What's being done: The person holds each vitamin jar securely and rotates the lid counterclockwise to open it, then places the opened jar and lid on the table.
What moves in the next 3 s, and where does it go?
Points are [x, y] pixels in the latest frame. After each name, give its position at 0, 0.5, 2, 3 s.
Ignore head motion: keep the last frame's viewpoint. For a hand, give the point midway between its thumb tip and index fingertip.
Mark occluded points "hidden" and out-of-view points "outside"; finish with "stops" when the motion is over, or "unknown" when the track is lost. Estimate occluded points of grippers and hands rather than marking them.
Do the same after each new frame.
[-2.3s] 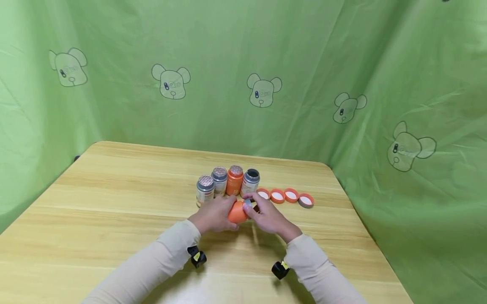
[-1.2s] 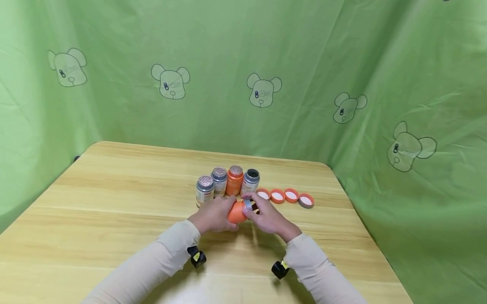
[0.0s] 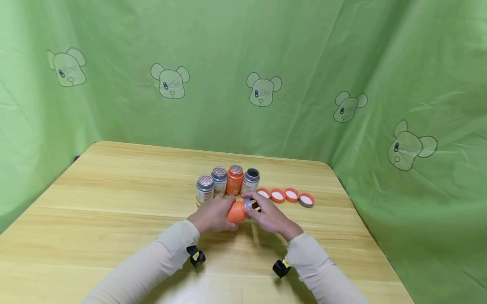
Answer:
orange vitamin jar: [235, 212] [232, 211] [200, 208] [188, 195]
gray and orange jar lid: [248, 206] [255, 206] [308, 216] [321, 205]
left hand: [248, 216] [246, 213] [215, 203] [201, 194]
right hand: [254, 201] [262, 199] [319, 220] [331, 211]

